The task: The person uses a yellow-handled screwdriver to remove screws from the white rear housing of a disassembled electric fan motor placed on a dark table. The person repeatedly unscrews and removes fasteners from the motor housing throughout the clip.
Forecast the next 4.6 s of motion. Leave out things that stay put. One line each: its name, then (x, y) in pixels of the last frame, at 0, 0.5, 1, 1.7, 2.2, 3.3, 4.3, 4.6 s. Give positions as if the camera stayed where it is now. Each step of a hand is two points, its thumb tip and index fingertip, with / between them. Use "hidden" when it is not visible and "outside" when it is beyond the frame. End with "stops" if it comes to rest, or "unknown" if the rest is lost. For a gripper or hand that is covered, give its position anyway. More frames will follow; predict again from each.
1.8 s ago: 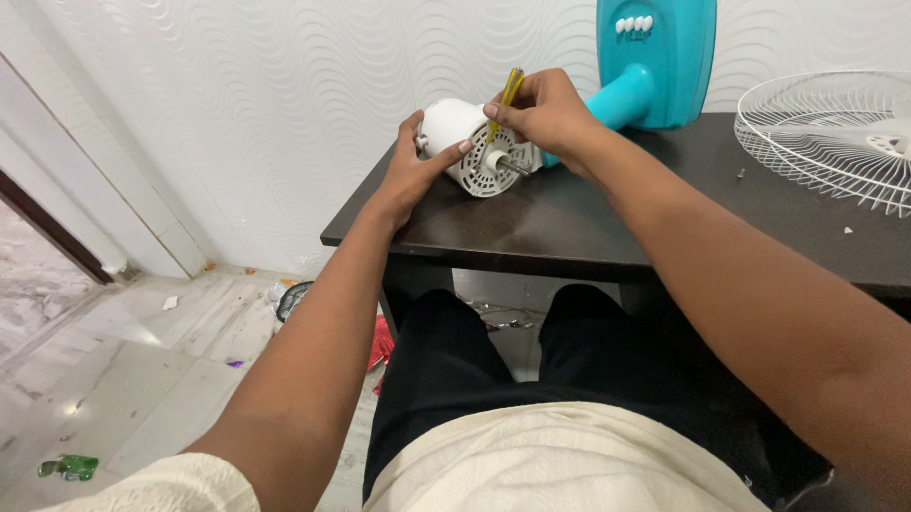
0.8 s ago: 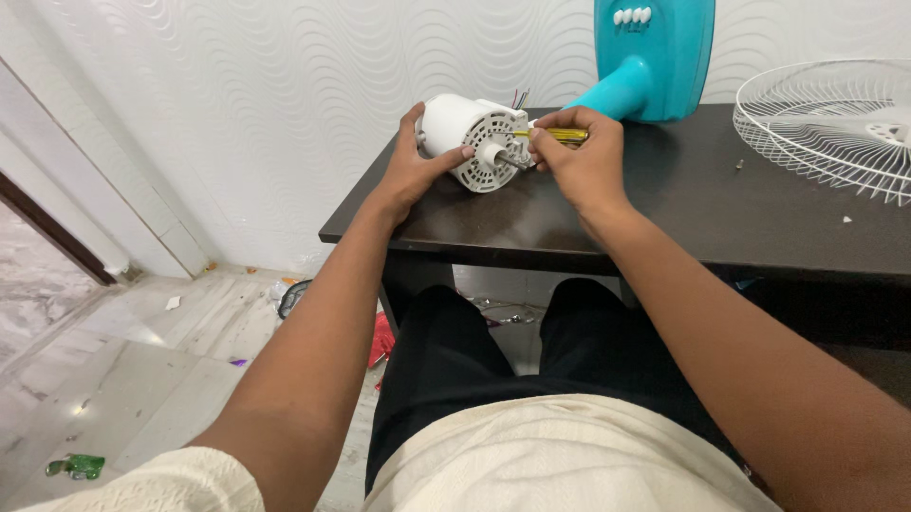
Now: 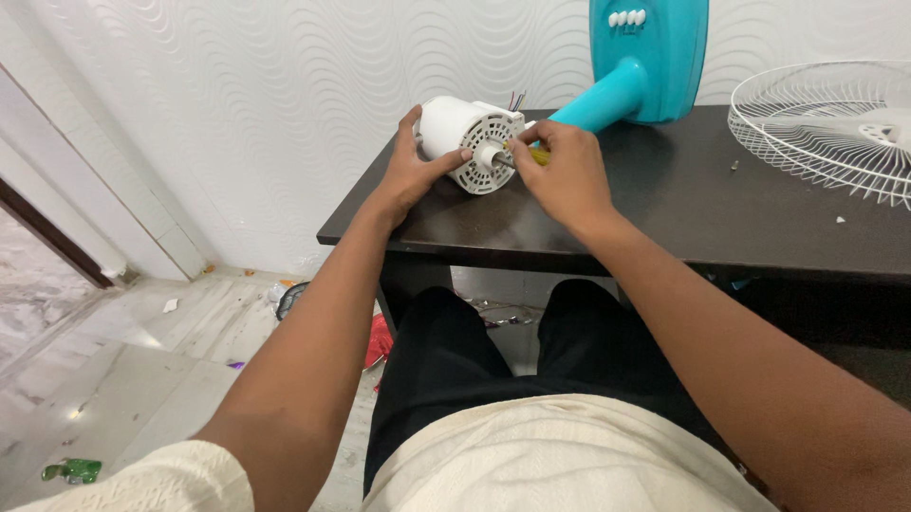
yellow-handled screwdriver: (532, 154) (531, 155) (525, 157) (534, 155) (537, 154) (536, 148) (508, 162) (469, 148)
left hand: (470, 157)/(415, 108) (501, 140)/(512, 155) (509, 140)/(521, 155) (525, 139)/(520, 162) (526, 135)/(522, 163) (522, 130)/(523, 154) (505, 145)/(505, 164) (461, 149)/(473, 176)
right hand: (509, 141)/(519, 136) (520, 154)/(527, 124) (530, 158)/(542, 149) (530, 158)/(541, 148) (528, 156)/(539, 144) (540, 154)/(534, 134) (524, 162)/(519, 137) (503, 138)/(514, 136)

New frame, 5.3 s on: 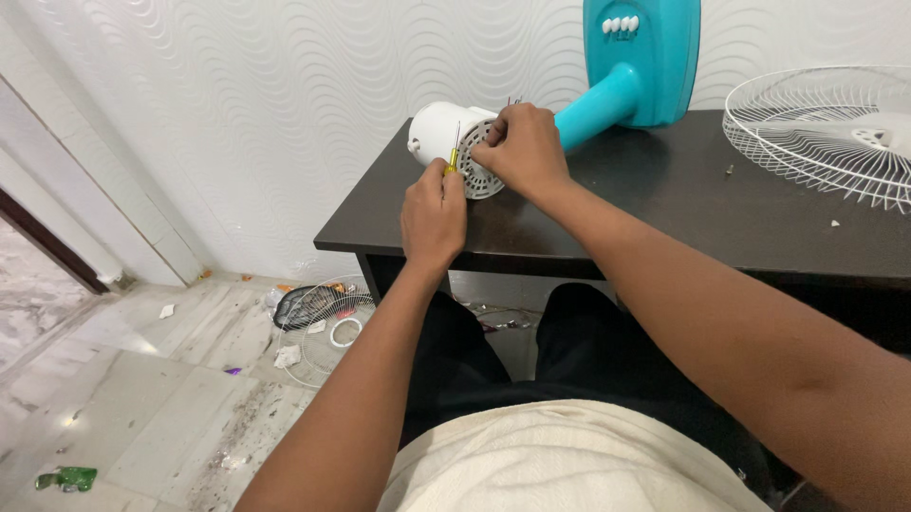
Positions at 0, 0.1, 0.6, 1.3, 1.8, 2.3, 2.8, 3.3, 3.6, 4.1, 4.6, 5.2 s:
yellow-handled screwdriver: (453, 161) (452, 160) (523, 167) (653, 167) (653, 165) (594, 143) (530, 171) (513, 186) stops
small metal screw: hidden hidden hidden (732, 174) (714, 169) stops
left hand: (453, 171)/(451, 182) (453, 171)/(451, 178) (525, 180)/(520, 165) (651, 181)/(633, 185) (653, 181)/(633, 185) (610, 135)/(594, 154) (462, 142)/(438, 112) (451, 125)/(410, 105) (453, 125)/(412, 106) (461, 131)/(411, 105) stops
right hand: (481, 148)/(496, 145) (486, 144)/(502, 140) (700, 149)/(702, 139) (741, 181)/(739, 169) (738, 158)/(740, 144) (602, 184)/(607, 152) (544, 175)/(543, 174) (504, 187)/(513, 185) (503, 186)/(512, 185) (504, 188)/(513, 189) stops

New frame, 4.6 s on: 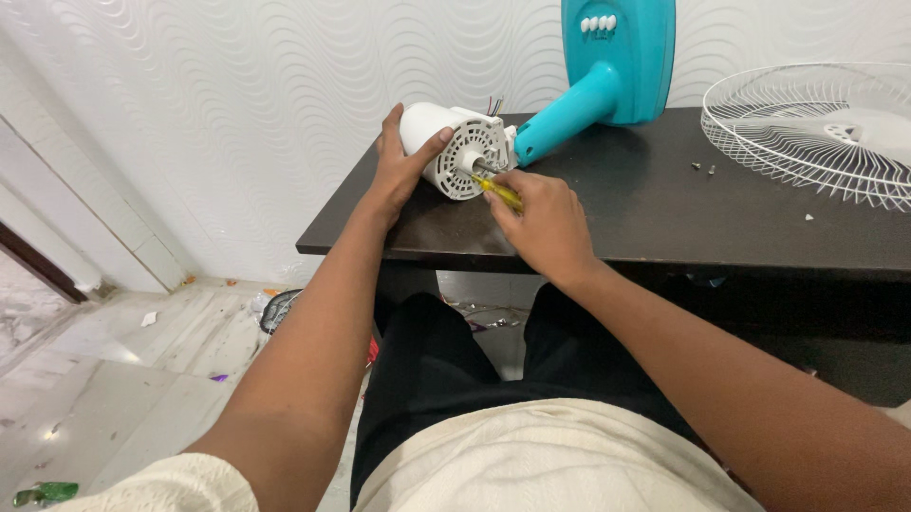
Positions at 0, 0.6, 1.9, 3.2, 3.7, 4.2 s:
right hand: (487, 194)/(497, 181) (489, 193)/(497, 182) (485, 192)/(486, 174) (472, 189)/(484, 194) (466, 191)/(480, 187) (484, 178)/(489, 169)

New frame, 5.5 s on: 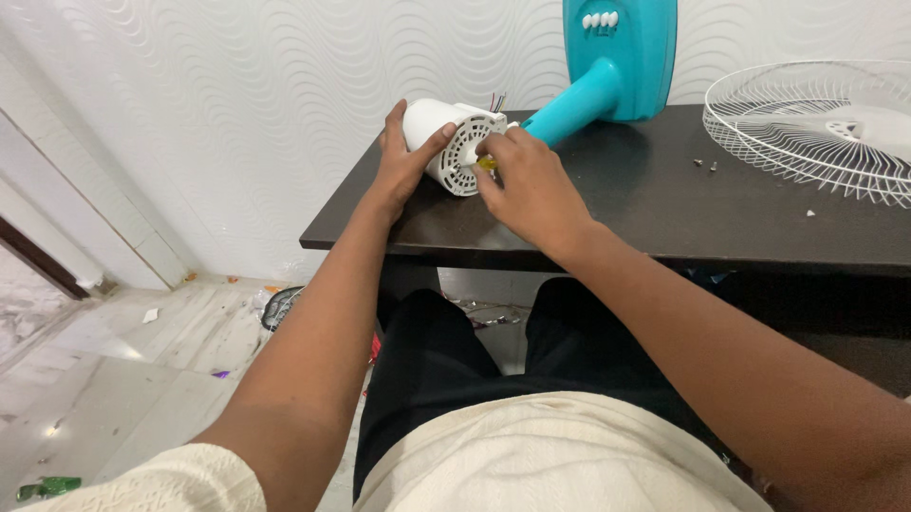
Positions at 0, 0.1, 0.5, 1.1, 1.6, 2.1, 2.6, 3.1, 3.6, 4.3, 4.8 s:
yellow-handled screwdriver: (487, 164) (480, 164) (482, 164) (494, 124) (483, 115) (467, 153) (458, 158) (452, 165) (457, 165) (461, 177) (679, 141)
left hand: (452, 129)/(399, 102) (451, 129)/(400, 104) (450, 130)/(399, 104) (448, 131)/(397, 104) (448, 130)/(398, 103) (449, 128)/(397, 102) (449, 129)/(398, 101) (452, 140)/(400, 98) (455, 140)/(400, 97) (451, 138)/(385, 96) (453, 138)/(422, 100)
right hand: (478, 171)/(485, 159) (477, 162)/(489, 168) (478, 166)/(490, 171) (480, 130)/(492, 123) (469, 114)/(480, 121) (468, 173)/(474, 149) (462, 173)/(473, 159) (463, 176)/(455, 144) (461, 174)/(474, 162) (460, 187)/(469, 163) (654, 150)/(659, 139)

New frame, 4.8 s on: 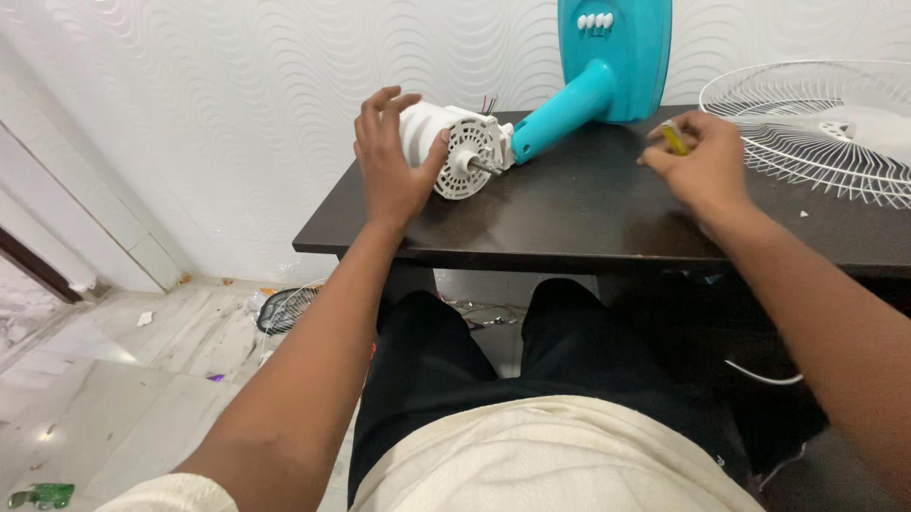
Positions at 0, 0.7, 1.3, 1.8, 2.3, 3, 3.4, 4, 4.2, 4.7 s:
yellow-handled screwdriver: (675, 141) (702, 149) (716, 137) (698, 140) (494, 108) (481, 106) (470, 101) (454, 114) (459, 110) (469, 102)
fan with white motor housing and teal stand: (453, 149) (450, 137) (437, 121) (427, 130) stops
left hand: (447, 139)/(415, 101) (488, 183)/(486, 166) (442, 86)/(436, 82) (441, 80)/(431, 80) (452, 94)/(435, 67) (452, 95)/(434, 79) (452, 92)/(432, 80) stops
right hand: (650, 151)/(655, 139) (681, 169)/(701, 156) (688, 129)/(703, 145) (696, 111)/(681, 132) (483, 104)/(480, 106) (472, 101)/(476, 106) (452, 86)/(484, 95) (458, 111)/(458, 102) (464, 109)/(454, 100) (470, 115)/(453, 105)

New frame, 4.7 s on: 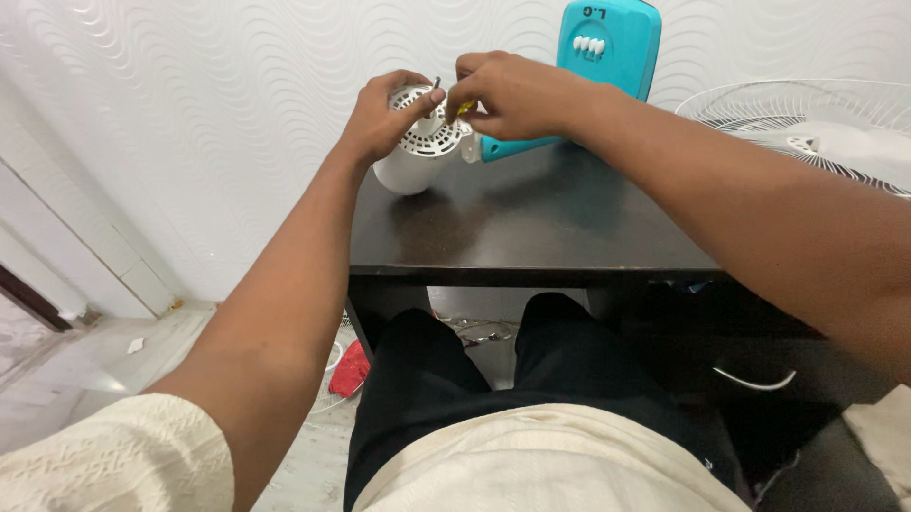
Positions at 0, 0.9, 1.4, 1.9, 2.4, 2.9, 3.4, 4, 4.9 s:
yellow-handled screwdriver: (464, 108) (441, 103) (442, 108) (446, 106) (439, 100) (446, 105) (430, 101) (462, 131) (465, 99)
fan with white motor housing and teal stand: (420, 139) (418, 141) (415, 140) (414, 140) (415, 139) (415, 141) (419, 142) (434, 162) (439, 135)
left hand: (442, 98)/(427, 89) (433, 95)/(423, 85) (434, 93)/(423, 89) (432, 89)/(421, 89) (431, 94)/(421, 92) (430, 90)/(421, 89) (431, 97)/(423, 91) (431, 197)/(432, 108) (454, 208)/(405, 90)
right hand: (465, 120)/(449, 111) (442, 112)/(437, 92) (448, 104)/(436, 96) (443, 102)/(466, 92) (447, 96)/(417, 94) (438, 98)/(468, 91) (433, 105)/(421, 95) (461, 143)/(479, 130) (453, 113)/(465, 136)

